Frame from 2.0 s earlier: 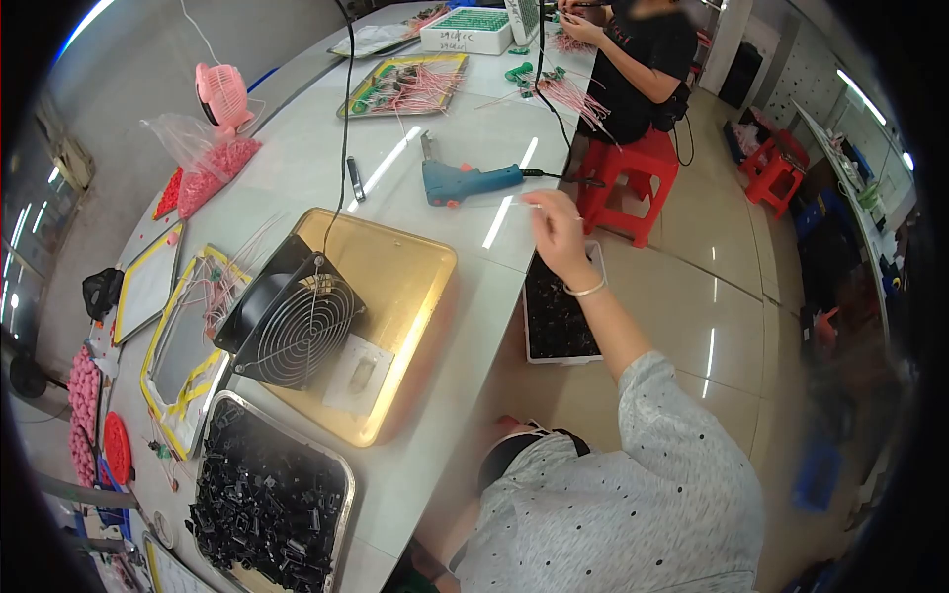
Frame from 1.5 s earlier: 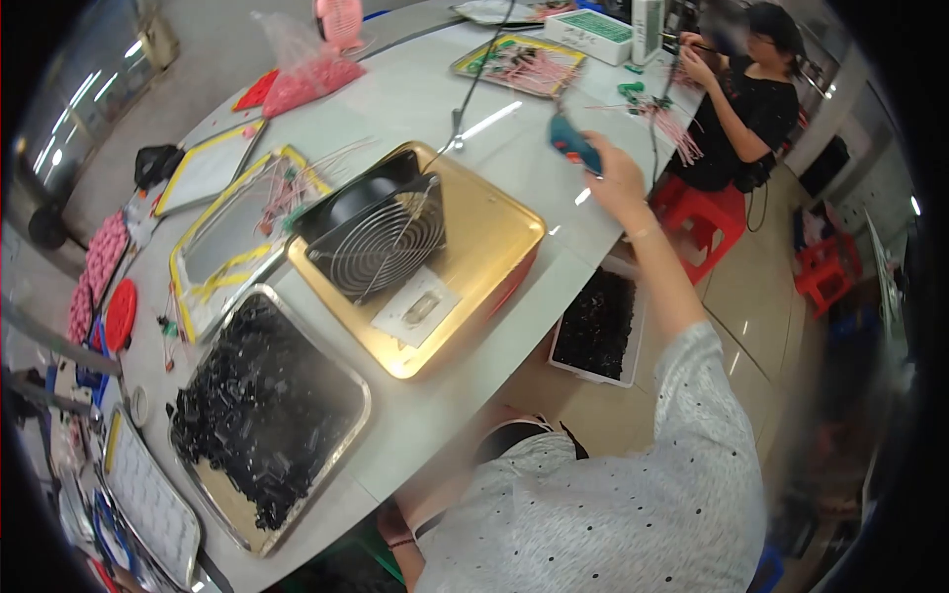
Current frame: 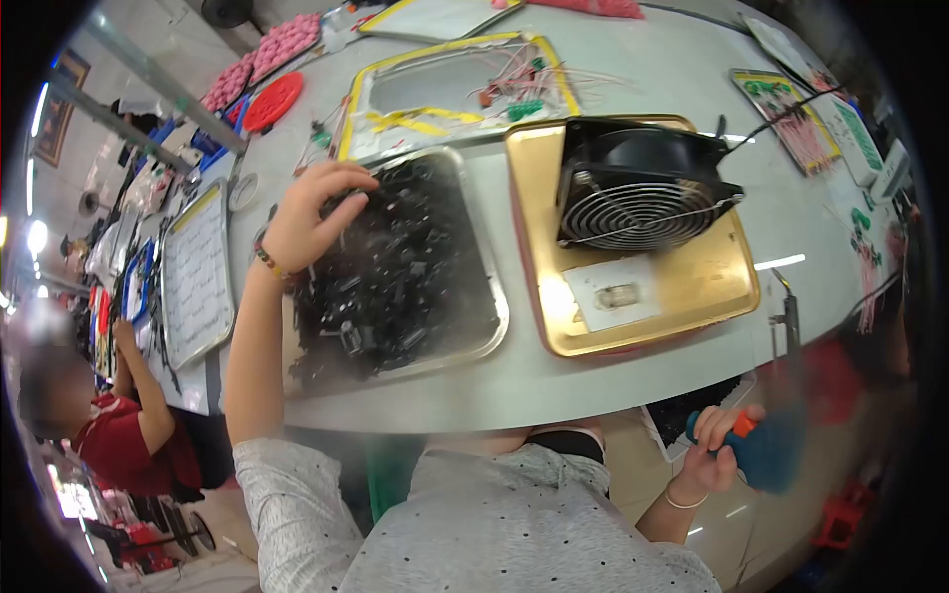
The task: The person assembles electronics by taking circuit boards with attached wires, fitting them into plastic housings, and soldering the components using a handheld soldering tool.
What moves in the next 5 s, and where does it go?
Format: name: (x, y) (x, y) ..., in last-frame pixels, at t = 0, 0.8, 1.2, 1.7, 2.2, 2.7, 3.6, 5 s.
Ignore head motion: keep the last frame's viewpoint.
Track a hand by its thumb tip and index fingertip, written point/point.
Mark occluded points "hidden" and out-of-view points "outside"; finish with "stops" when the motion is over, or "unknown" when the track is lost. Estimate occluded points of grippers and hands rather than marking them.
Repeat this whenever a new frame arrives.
teal soldering gun with orange trigger: (774, 433) (765, 431) (759, 445) (766, 446) (762, 451) (764, 439) (772, 427) (747, 442)
small black plastic housing: hidden (261, 347) (500, 386) (475, 370) (638, 296) (637, 291) (622, 294) (622, 294)
left hand: (358, 198)/(367, 185) (250, 342)/(259, 340) (489, 393)/(487, 378) (483, 401)/(487, 372) (625, 307)/(633, 288) (626, 301)/(627, 290) outside (395, 567)/outside
right hand: (726, 453)/(752, 404) (712, 453)/(740, 397) (703, 459)/(738, 403) (709, 460)/(741, 410) (712, 465)/(742, 415) (719, 459)/(737, 409) (730, 471)/(740, 423) (732, 463)/(739, 431)

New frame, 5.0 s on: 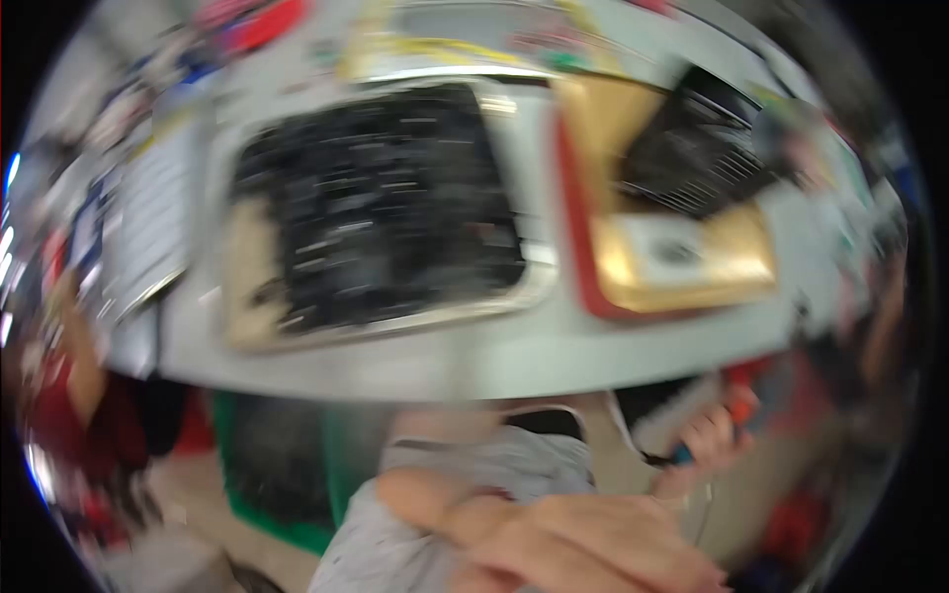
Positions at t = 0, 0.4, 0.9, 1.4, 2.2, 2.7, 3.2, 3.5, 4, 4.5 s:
teal soldering gun with orange trigger: (759, 415) hidden hidden hidden hidden (760, 409) (778, 405) (788, 402) (797, 416) (796, 413)
right hand: (749, 435)/(755, 403) (722, 431)/(722, 373) (699, 410)/(697, 345) (691, 408)/(688, 341) (699, 417)/(701, 350) (741, 430)/(743, 372) unknown

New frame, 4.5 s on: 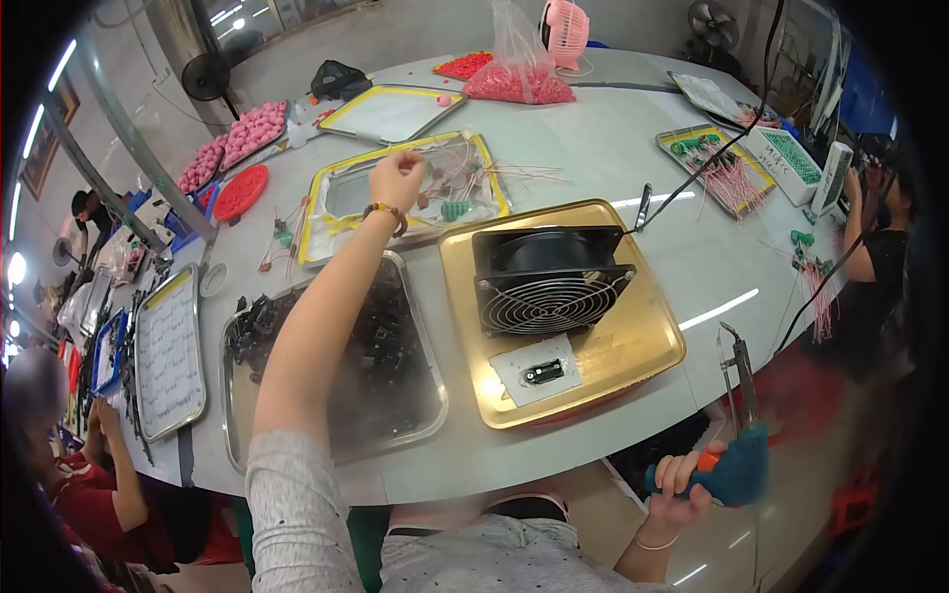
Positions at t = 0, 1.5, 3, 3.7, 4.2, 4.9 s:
teal soldering gun with orange trigger: (740, 458) (755, 503) (741, 504) (716, 480) (688, 471) (654, 502)
green circuit board with red and white wires: (420, 162) (385, 449) (440, 420) (483, 382) (493, 369) (498, 365)
left hand: (426, 171)/(423, 165) (399, 461)/(392, 445) (453, 436)/(458, 433) (494, 403)/(496, 398) (517, 373)/(504, 375) (518, 371)/(502, 374)
right hand: (697, 490)/(714, 437) (703, 513)/(731, 456) (685, 523)/(713, 468) (664, 505)/(684, 458) (648, 485)/(661, 448) (592, 518)/(601, 500)

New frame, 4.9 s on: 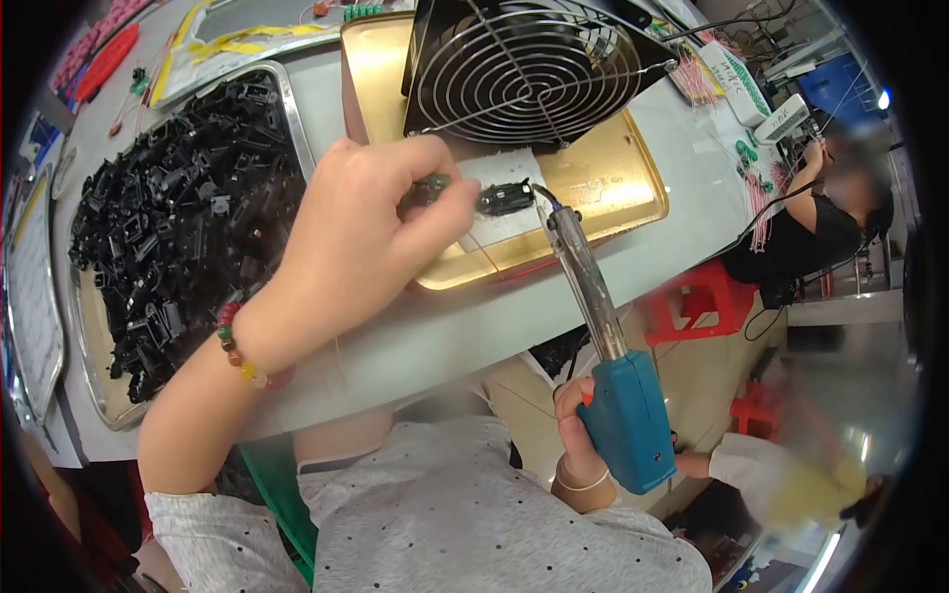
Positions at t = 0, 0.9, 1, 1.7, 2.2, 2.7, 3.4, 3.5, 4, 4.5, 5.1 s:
green circuit board with red and white wires: (432, 187) (433, 187) (433, 187) (436, 187) (435, 186) (437, 185) (440, 184) (438, 185) (439, 185) (438, 184) (421, 149)
left hand: (469, 195)/(437, 204) (465, 192)/(433, 206) (464, 193)/(433, 206) (464, 189)/(432, 203) (465, 187)/(433, 201) (465, 187)/(432, 202) (464, 187)/(431, 199) (464, 187)/(432, 199) (463, 187)/(434, 199) (462, 187)/(436, 200) (427, 224)/(449, 187)
right hand: (549, 417)/(559, 394) (552, 404)/(565, 384) (553, 403)/(567, 383) (558, 407)/(582, 355) (561, 388)/(566, 378) (562, 391)/(560, 378) (551, 382)/(554, 372) (556, 382)/(556, 371) (577, 403)/(598, 360) (567, 391)/(598, 356) (597, 382)/(591, 369)

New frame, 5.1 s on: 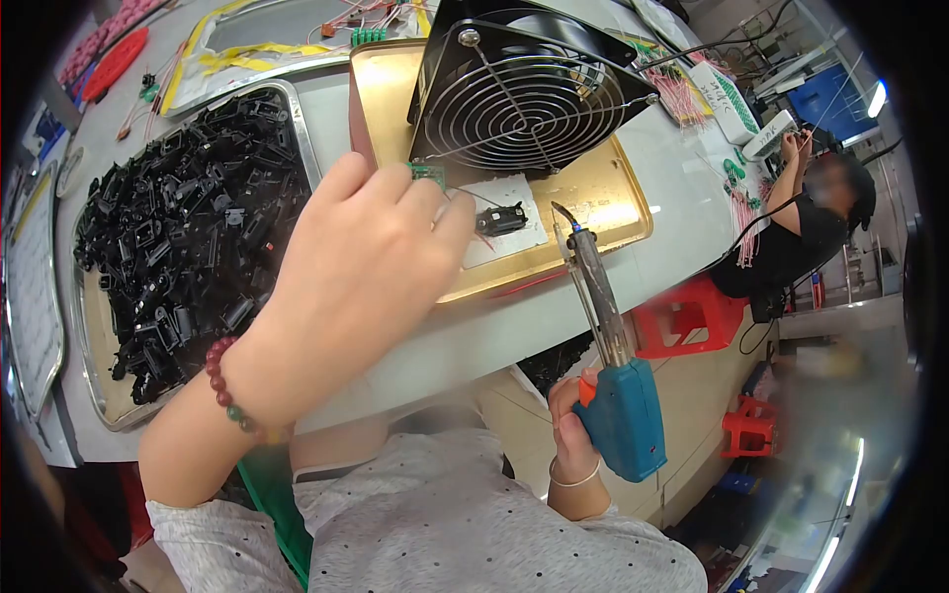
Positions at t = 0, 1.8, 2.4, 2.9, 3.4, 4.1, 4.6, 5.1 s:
teal soldering gun with orange trigger: (626, 400) (616, 397) (604, 400) (632, 404) (633, 407) (626, 399) (640, 389) (622, 390)
small black plastic housing: (501, 221) (501, 221) (501, 221) (501, 221) (501, 221) (526, 236) hidden hidden
green circuit board with red and white wires: (427, 175) hidden hidden hidden hidden (526, 172) (36, 203) (34, 296)
left hand: (431, 243)/(451, 210) (435, 221)/(430, 212) (436, 222)/(431, 213) (437, 222)/(429, 213) (441, 208)/(428, 192) (500, 197)/(492, 161) unknown
right hand: (586, 393)/(580, 380) (550, 398)/(560, 396) (536, 401)/(549, 393) (586, 403)/(594, 371) (577, 400)/(591, 370) (597, 399)/(594, 374) (581, 419)/(600, 356) (564, 416)/(584, 354)

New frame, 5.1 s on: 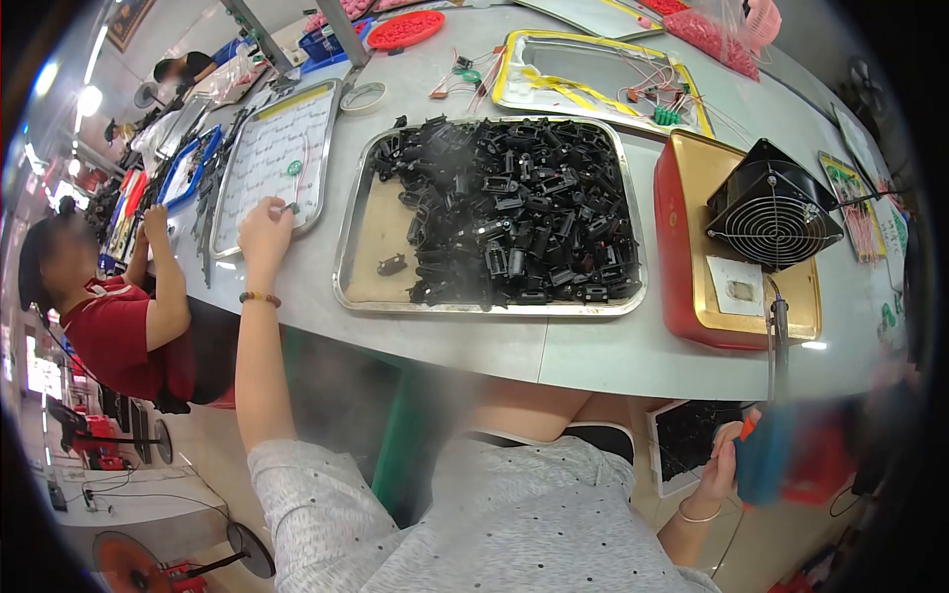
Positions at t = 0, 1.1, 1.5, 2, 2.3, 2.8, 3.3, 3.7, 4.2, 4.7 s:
teal soldering gun with orange trigger: (767, 442) (763, 462) (770, 466) (767, 456) (768, 458) (766, 458) (771, 460) (783, 454) (786, 447) (786, 456)
green circuit board with red and white wires: (295, 168) (304, 203) (308, 217) stops
small black plastic housing: (391, 265) (448, 206) (750, 288) (750, 292) (753, 296) (751, 295) (741, 292) stops
green circuit board with red and white wires: hidden hidden hidden hidden hidden hidden hidden (663, 113) (654, 42) (564, 270)
left hand: (287, 210)/(277, 204) (460, 228)/(464, 200) (750, 294)/(754, 279) (746, 293)/(752, 284) (748, 299)/(759, 288) (747, 295)/(752, 288) (693, 152)/(690, 146) (659, 121)/(656, 107) (653, 43)/(651, 33) (542, 272)/(559, 257)
right hand: (724, 448)/(753, 407) (738, 445)/(751, 423) (745, 460)/(757, 434) (737, 433)/(748, 418) (747, 444)/(754, 423) (750, 441)/(749, 430) (748, 447)/(754, 429) (750, 450)/(769, 426) (753, 444)/(771, 418) (746, 453)/(775, 416)

